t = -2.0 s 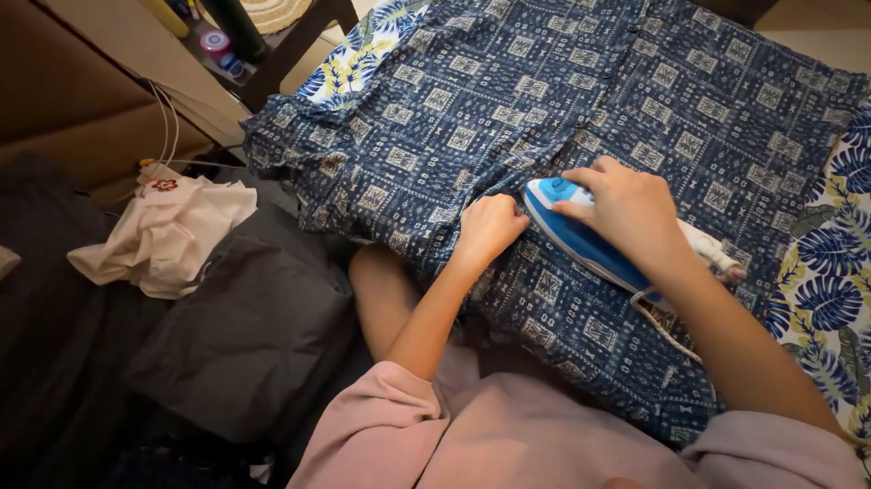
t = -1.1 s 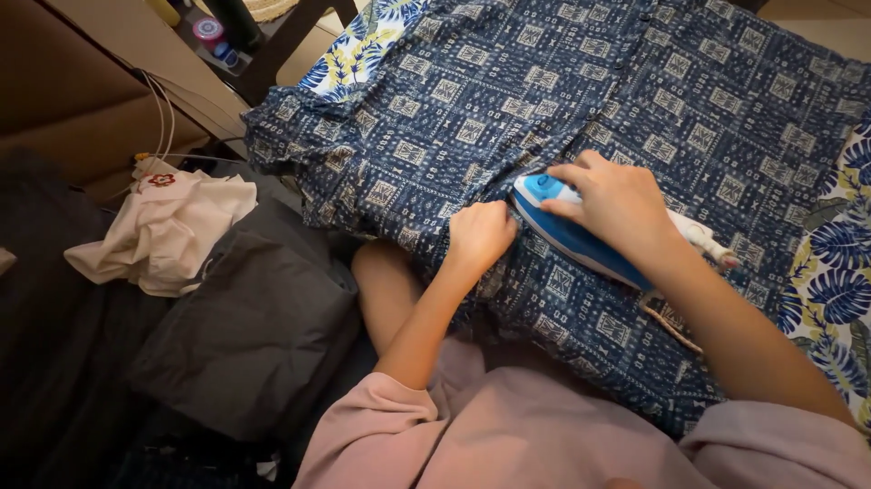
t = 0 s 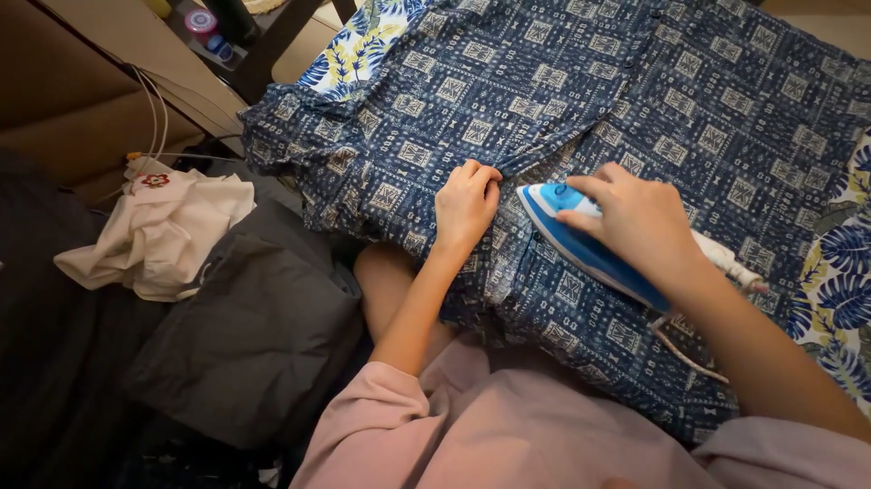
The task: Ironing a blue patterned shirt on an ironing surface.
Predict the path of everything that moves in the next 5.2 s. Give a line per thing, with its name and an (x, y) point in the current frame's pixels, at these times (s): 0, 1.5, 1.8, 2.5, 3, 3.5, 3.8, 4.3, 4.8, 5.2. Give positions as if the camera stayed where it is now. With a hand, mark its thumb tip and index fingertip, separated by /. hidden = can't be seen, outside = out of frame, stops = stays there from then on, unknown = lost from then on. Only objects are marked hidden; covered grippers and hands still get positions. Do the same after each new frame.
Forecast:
blue and white steam iron: (619, 244) (637, 252) (628, 249) (605, 234) (612, 226) (606, 229) (614, 242) (641, 257) (738, 355) (700, 279)
blue patterned shirt: (585, 147) (585, 155) (585, 152) (591, 154) (601, 136) (601, 148) (598, 150) (598, 150) (598, 150) (590, 164)
left hand: (493, 179)/(495, 179) (495, 183)/(498, 182) (495, 182)/(498, 181) (499, 182)/(502, 178) (496, 249)/(484, 226) (469, 217)/(467, 211) (551, 293)/(551, 271) (559, 304)/(540, 261) (541, 315)/(537, 284) (521, 321)/(504, 309)
right hand: (557, 217)/(570, 181) (582, 222)/(592, 188) (568, 216)/(583, 182) (547, 212)/(557, 180) (550, 209)/(560, 172) (540, 208)/(550, 174) (551, 220)/(563, 185) (584, 234)/(592, 199) (706, 334)/(731, 290) (651, 246)/(677, 209)

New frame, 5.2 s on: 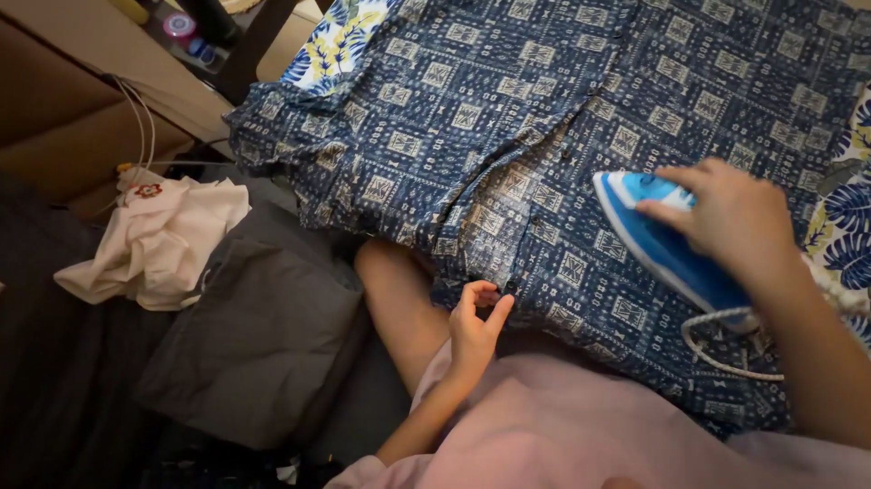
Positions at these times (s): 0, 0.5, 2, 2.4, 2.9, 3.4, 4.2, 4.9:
blue and white steam iron: (687, 242) (637, 299) (566, 274) (584, 282) (590, 285) (616, 302) (589, 271) (627, 208)
blue patterned shirt: (566, 130) (551, 134) (556, 134) (561, 133) (571, 133) (580, 134) (577, 112) (577, 112)
left hand: (508, 298)/(491, 287) (511, 297)/(502, 302) (509, 299)/(504, 301) (506, 298)/(502, 299) (509, 300)/(503, 302) (508, 301)/(504, 302) (510, 286)/(502, 275) (533, 292)/(529, 262)
right hand: (636, 212)/(662, 169) (597, 299)/(604, 257) (519, 271)/(517, 232) (541, 282)/(543, 240) (547, 286)/(547, 246) (568, 303)/(570, 259) (533, 275)/(530, 231) (571, 190)/(582, 146)

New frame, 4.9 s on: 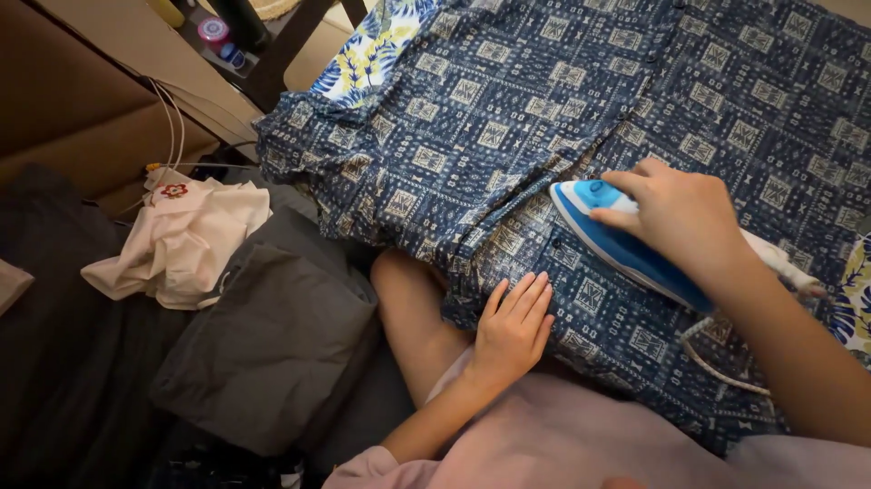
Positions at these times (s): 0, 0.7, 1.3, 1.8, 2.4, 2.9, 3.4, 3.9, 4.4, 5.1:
blue and white steam iron: (651, 242) (629, 234) (637, 238) (657, 247) (637, 240) (688, 306) (670, 247) (623, 283) (484, 271) (487, 258)
left hand: (550, 317)/(548, 287) (548, 317)/(547, 289) (548, 317)/(547, 289) (548, 316)/(547, 288) (549, 318)/(547, 290) (546, 320)/(544, 296) (488, 279)/(482, 258) (420, 193)/(415, 185) (426, 209)/(426, 193) (494, 254)/(486, 192)
right hand: (595, 220)/(609, 178) (567, 207)/(583, 169) (574, 210)/(588, 170) (599, 224)/(613, 180) (574, 215)/(590, 176) (632, 295)/(640, 250) (672, 218)/(685, 168) (665, 268)/(661, 215) (524, 248)/(521, 199) (561, 339)/(553, 310)

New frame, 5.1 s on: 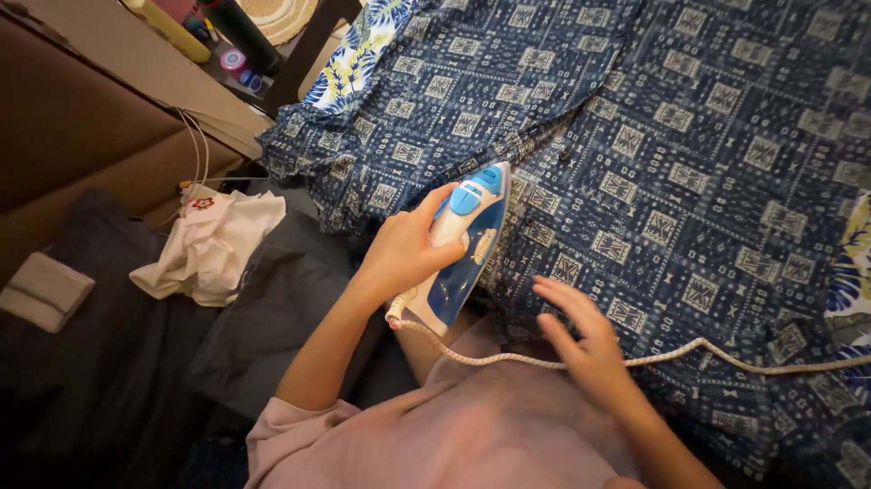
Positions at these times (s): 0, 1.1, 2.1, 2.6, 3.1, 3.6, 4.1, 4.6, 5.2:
blue and white steam iron: (456, 249) (474, 270) (478, 257) (482, 250) (472, 274) (469, 283) (479, 260) (502, 191) (656, 324)
left hand: (459, 244)/(451, 184) (474, 270)/(470, 210) (479, 254)/(475, 199) (478, 251)/(476, 193) (469, 277)/(468, 220) (467, 291)/(465, 232) (478, 258)/(477, 202) (489, 176)/(468, 131) (732, 398)/(641, 308)
right hand: (541, 323)/(534, 294) (575, 318)/(564, 299) (570, 323)/(560, 303) (568, 324)/(559, 306) (570, 322)/(563, 305) (569, 321)/(562, 303) (568, 321)/(561, 304) (587, 387)/(576, 361) (779, 340)/(803, 326)

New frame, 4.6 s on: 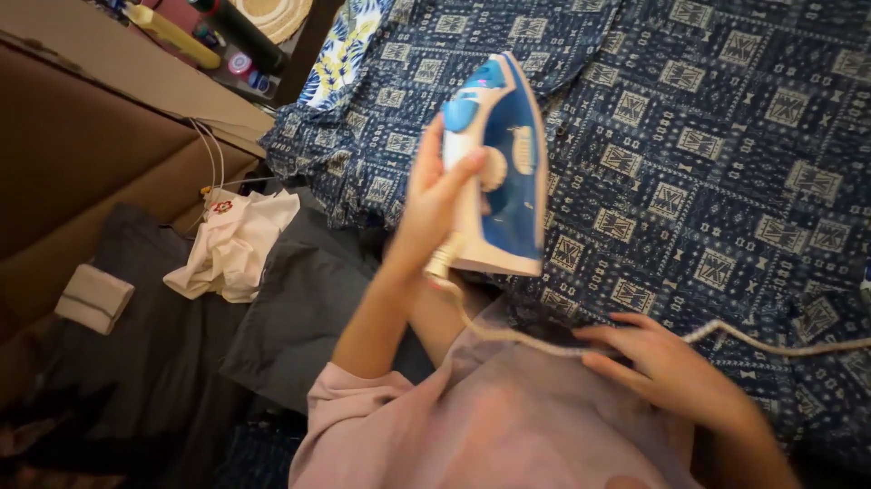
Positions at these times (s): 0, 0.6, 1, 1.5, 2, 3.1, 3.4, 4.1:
blue and white steam iron: (493, 170) (660, 302) (656, 316) (625, 302) (537, 276) (564, 215) (569, 212) (618, 268)
left hand: (476, 154)/(456, 109) (738, 376)/(645, 285) (463, 310)/(462, 305) (519, 302)/(518, 310) (488, 299)/(488, 301) (488, 303)/(483, 304) (486, 292)/(477, 278) (536, 299)/(519, 256)
right hand: (590, 366)/(581, 341) (807, 316)/(836, 299) (684, 328)/(650, 279) (625, 315)/(625, 265) (517, 284)/(522, 240) (527, 202)/(543, 159) (530, 198)/(547, 157) (588, 255)/(617, 210)

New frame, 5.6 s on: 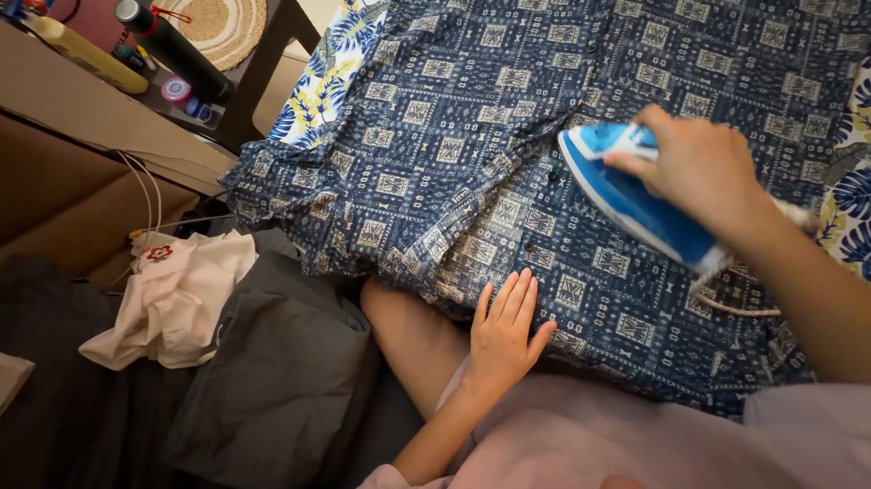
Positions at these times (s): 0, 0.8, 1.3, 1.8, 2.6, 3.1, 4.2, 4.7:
blue and white steam iron: (651, 194) (763, 185) (760, 176) (755, 181) (753, 176) (633, 221) (578, 228) (612, 245)
left hand: (553, 322)/(530, 280) (528, 303)/(513, 274) (489, 298)/(481, 287) (445, 305)/(444, 286) (500, 336)/(492, 330) (557, 291)/(539, 252) (522, 301)/(519, 285) (519, 306)/(517, 291)
right hand: (604, 167)/(640, 128) (728, 151)/(788, 116) (732, 136)/(779, 116) (735, 143)/(780, 124) (730, 134)/(773, 114) (589, 212)/(609, 159) (535, 219)/(557, 181) (564, 236)/(594, 199)

